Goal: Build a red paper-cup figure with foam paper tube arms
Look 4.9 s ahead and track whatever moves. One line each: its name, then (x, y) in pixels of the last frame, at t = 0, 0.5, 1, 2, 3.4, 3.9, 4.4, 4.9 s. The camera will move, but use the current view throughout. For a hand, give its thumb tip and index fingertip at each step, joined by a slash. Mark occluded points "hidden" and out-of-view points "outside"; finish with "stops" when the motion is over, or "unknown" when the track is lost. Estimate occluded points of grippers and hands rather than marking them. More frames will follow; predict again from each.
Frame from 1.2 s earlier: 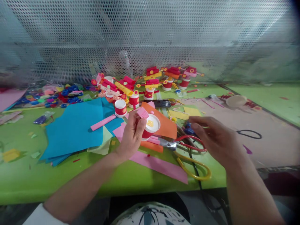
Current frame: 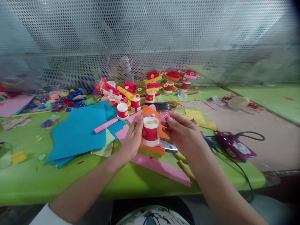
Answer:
small pink ribbed foam roll: (165, 117) (164, 118) (169, 117) (165, 113) (158, 120) (157, 122) stops
right hand: (166, 118)/(167, 113) (164, 118)/(166, 115) (170, 118)/(172, 112) (166, 115)/(167, 107) (159, 122)/(158, 115) (159, 123)/(156, 120) (166, 125)/(154, 121) (168, 129)/(153, 123)

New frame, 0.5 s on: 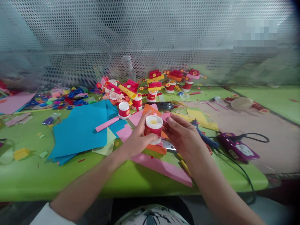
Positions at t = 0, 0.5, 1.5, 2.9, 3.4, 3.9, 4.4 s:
small pink ribbed foam roll: (166, 117) (172, 116) (168, 113) (161, 120) (159, 122) stops
left hand: (159, 133)/(155, 111) (164, 138)/(159, 116) (160, 132)/(156, 116) (165, 139)/(155, 119) stops
right hand: (167, 118)/(169, 115) (173, 118)/(175, 112) (169, 114)/(170, 107) (162, 122)/(161, 115) (162, 123)/(158, 119) (169, 125)/(157, 120) (171, 129)/(155, 123)

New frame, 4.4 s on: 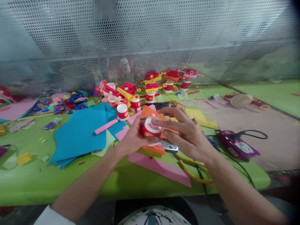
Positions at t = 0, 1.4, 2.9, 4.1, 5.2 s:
red paper cup: (151, 130) (151, 130) (155, 134) (158, 135) (144, 124)
small pink ribbed foam roll: (154, 122) (151, 120) (152, 129) (155, 133) (140, 114)
left hand: (161, 139)/(153, 119) (158, 140)/(149, 118) (150, 122)/(156, 121) (157, 132)/(155, 118) (146, 132)/(146, 116)
right hand: (166, 129)/(150, 124) (171, 128)/(155, 112) (158, 142)/(158, 126) (162, 143)/(162, 126) (167, 145)/(163, 138)

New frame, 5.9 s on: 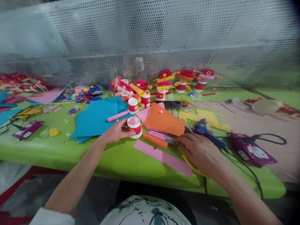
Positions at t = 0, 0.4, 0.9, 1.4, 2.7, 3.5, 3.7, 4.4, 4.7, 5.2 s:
red paper cup: (135, 128) (138, 131) (144, 127) stops
small pink ribbed foam roll: (133, 121) (137, 123) (144, 121) (144, 121) (144, 121) (144, 121) (144, 121) (144, 121) hidden hidden
orange and pink foam tube stack: (156, 138) (156, 138) (156, 138) (156, 138) (156, 138) (163, 135) (162, 135) (173, 123) (151, 113) (143, 113)
left hand: (137, 134)/(137, 121) (140, 136)/(140, 125) (147, 134)/(145, 121) (147, 136)/(145, 120) (137, 132)/(138, 115) (138, 130)/(138, 116) (137, 130)/(137, 115) (135, 124)/(133, 107) (143, 125)/(143, 99) (142, 121)/(142, 106)
right hand: (181, 144)/(177, 142) (181, 145)/(179, 143) (183, 145)/(182, 143) (179, 135)/(176, 134) (169, 149)/(173, 142) (165, 147)/(166, 131) (164, 146)/(163, 133) (178, 135)/(177, 115) (161, 123)/(156, 104) (152, 123)/(157, 102)

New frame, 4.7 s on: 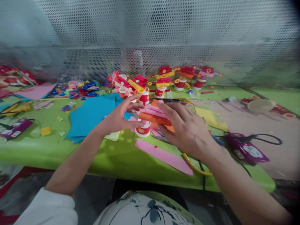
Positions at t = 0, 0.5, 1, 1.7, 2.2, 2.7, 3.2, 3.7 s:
orange and pink foam tube stack: (155, 115) (147, 113) (147, 113) (145, 114) (145, 116) (146, 115) stops
left hand: (143, 125)/(143, 97) (142, 121)/(141, 104) (141, 120)/(141, 109) (141, 119)/(140, 113) stops
right hand: (162, 123)/(157, 103) (153, 123)/(158, 100) (153, 119)/(153, 112) (150, 118)/(151, 115) (149, 120)/(150, 116) (150, 120)/(151, 116) (150, 120)/(151, 114) (153, 123)/(155, 107)

